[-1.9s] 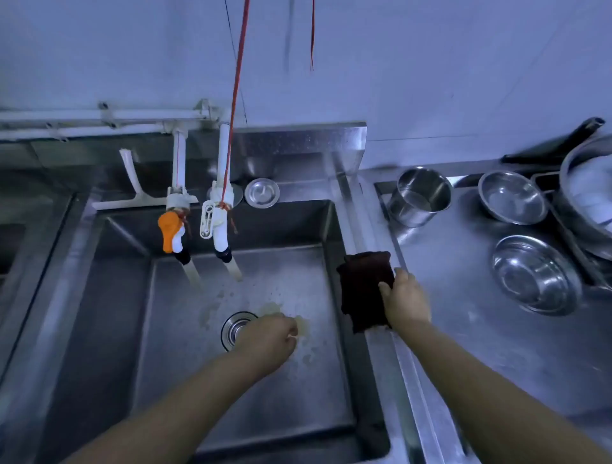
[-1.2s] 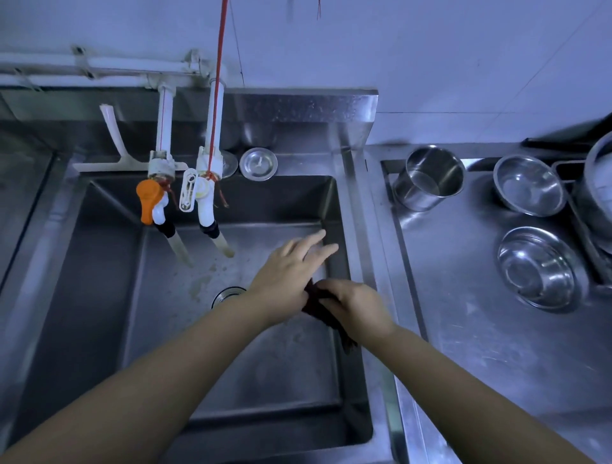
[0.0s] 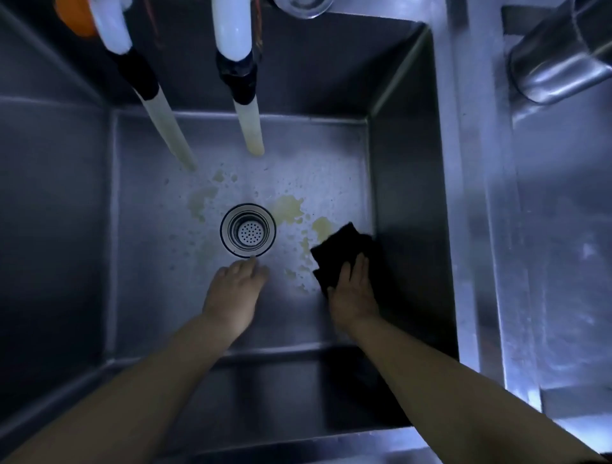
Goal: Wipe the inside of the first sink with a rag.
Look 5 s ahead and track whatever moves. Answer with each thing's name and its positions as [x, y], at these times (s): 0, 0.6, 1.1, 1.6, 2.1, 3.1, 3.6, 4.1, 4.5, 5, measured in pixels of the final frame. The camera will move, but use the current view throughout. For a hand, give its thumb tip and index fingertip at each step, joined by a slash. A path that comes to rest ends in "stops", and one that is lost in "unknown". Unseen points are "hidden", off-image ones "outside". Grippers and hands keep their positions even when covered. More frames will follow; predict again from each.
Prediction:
dark brown rag: [341, 256] [335, 143] [329, 176] [320, 294] [310, 210] [284, 255] [272, 200] [220, 214] [252, 256] [260, 165]
left hand: [247, 289]/[265, 257] [238, 298]/[256, 261] [250, 274]/[270, 241] [232, 285]/[231, 240] [202, 287]/[188, 242] [202, 295]/[189, 245] [204, 294]/[188, 244] [208, 296]/[183, 243] [207, 296]/[186, 241] [198, 282]/[185, 238]
right hand: [334, 279]/[349, 257] [324, 157]/[337, 129] [311, 194]/[317, 163] [307, 325]/[297, 290] [287, 234]/[294, 200] [268, 287]/[263, 251] [250, 223]/[251, 192] [207, 247]/[199, 218] [254, 292]/[236, 266] [231, 192]/[235, 159]

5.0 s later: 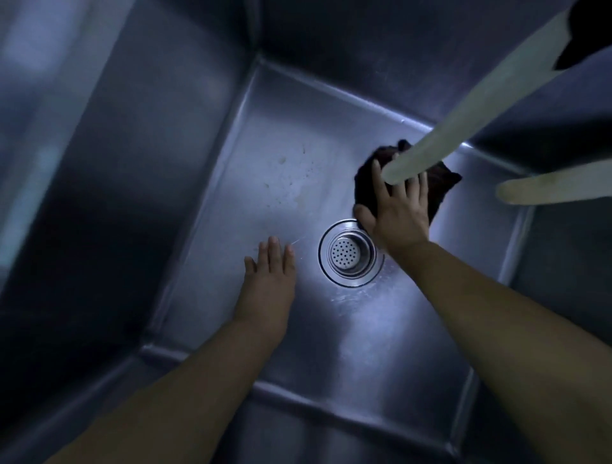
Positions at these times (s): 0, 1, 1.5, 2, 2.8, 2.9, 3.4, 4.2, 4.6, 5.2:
dark brown rag: [402, 187] [411, 150] [411, 148] [268, 111] [280, 323] [276, 333] [273, 186] [197, 280] [220, 332] [310, 346]
left hand: [279, 295]/[285, 239] [278, 308]/[284, 240] [281, 306]/[283, 237] [280, 294]/[282, 235] [157, 391]/[168, 327] [93, 457]/[118, 377] [77, 408]/[78, 406] [83, 405]/[55, 420] [85, 408]/[46, 433] [76, 415]/[44, 436]
right hand: [353, 204]/[372, 167] [395, 167]/[404, 138] [374, 131]/[418, 132] [245, 146]/[244, 104] [270, 376]/[261, 324] [270, 377]/[257, 334] [254, 202]/[252, 163] [173, 324]/[167, 283] [233, 378]/[211, 355] [309, 384]/[280, 346]

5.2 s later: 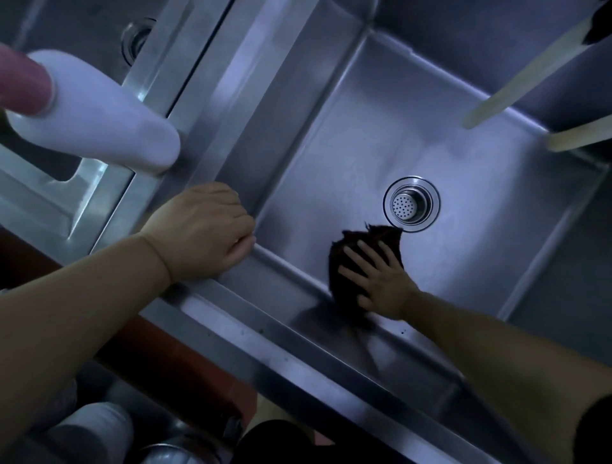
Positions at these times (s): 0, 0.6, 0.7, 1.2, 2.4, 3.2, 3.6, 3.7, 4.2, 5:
dark brown rag: [363, 266] [366, 172] [357, 192] [286, 234] [396, 167] [394, 252] [424, 277] [449, 256] [441, 149] [461, 112]
left hand: [255, 226]/[235, 235] [255, 226]/[236, 235] [254, 225]/[235, 233] [254, 227]/[235, 234] [334, 248]/[347, 225] [321, 249]/[351, 224] [324, 256]/[351, 225] [324, 255]/[351, 225] [321, 242]/[350, 221] [321, 238]/[352, 220]
right hand: [358, 292]/[340, 263] [344, 194]/[349, 163] [338, 215]/[338, 185] [291, 267]/[271, 247] [378, 184]/[386, 152] [367, 270]/[379, 239] [410, 297]/[414, 260] [425, 276]/[435, 239] [408, 160]/[426, 130] [447, 135]/[463, 106]

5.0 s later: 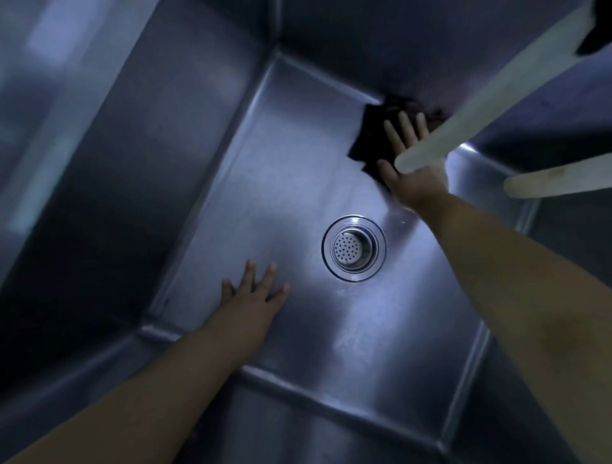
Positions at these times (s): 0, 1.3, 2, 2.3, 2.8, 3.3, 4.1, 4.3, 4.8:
dark brown rag: [394, 139] [340, 354] [396, 379] [422, 366] [496, 225] [444, 203] [415, 264] [378, 205] [316, 281]
left hand: [247, 311]/[287, 278] [339, 380]/[358, 370] [393, 426]/[407, 421] [423, 419]/[441, 397] [514, 258]/[533, 224] [459, 232]/[470, 197] [425, 293]/[448, 259] [392, 238]/[406, 196] [350, 322]/[344, 267]
right hand: [383, 166]/[395, 131] outside/[593, 285] outside outside outside outside outside outside outside

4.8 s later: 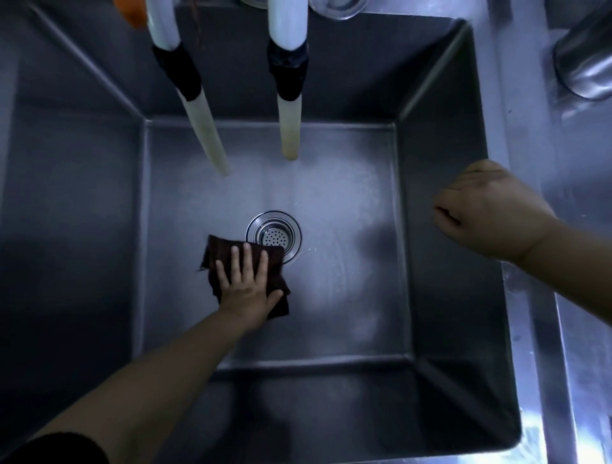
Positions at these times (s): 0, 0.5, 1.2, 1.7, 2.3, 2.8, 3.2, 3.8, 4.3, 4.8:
dark brown rag: [246, 275] [314, 309] [298, 249] [292, 254] [297, 251] [306, 267] [330, 217] [233, 245] [323, 267] [257, 185]
left hand: [287, 293]/[267, 254] [292, 300]/[302, 252] [240, 274]/[254, 238] [241, 274]/[250, 234] [250, 264]/[254, 234] [238, 270]/[253, 234] [247, 278]/[240, 222] [172, 272]/[152, 244] [169, 298]/[159, 283] [179, 284]/[173, 266]
right hand: [440, 202]/[456, 218] [445, 232]/[450, 233] [258, 258]/[264, 241] [257, 253]/[262, 253] [261, 267]/[275, 248] [287, 277]/[278, 259] [298, 225]/[304, 194] [220, 284]/[207, 252] [306, 303]/[291, 267] [225, 208]/[226, 174]

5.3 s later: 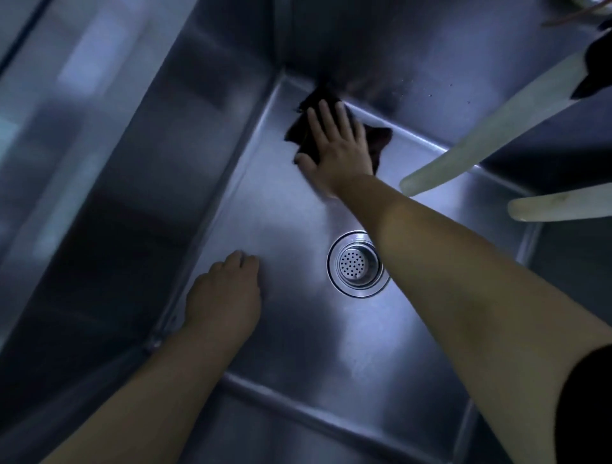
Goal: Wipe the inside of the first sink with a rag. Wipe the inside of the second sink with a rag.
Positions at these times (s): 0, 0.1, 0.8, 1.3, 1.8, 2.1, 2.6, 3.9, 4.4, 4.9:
dark brown rag: [335, 136] [360, 137] [458, 275] [344, 304] [248, 267] [295, 355] [447, 333] hidden hidden hidden
left hand: [254, 278]/[252, 248] [255, 279]/[254, 249] [250, 275]/[250, 257] [204, 343]/[216, 307] [179, 340]/[185, 320] [182, 349]/[184, 327] [215, 375]/[226, 339] unknown
right hand: [300, 157]/[314, 114] [328, 161]/[346, 119] [416, 267]/[449, 248] [297, 303]/[329, 265] [214, 301]/[218, 250] [281, 399]/[266, 353] [403, 344]/[420, 304] unknown

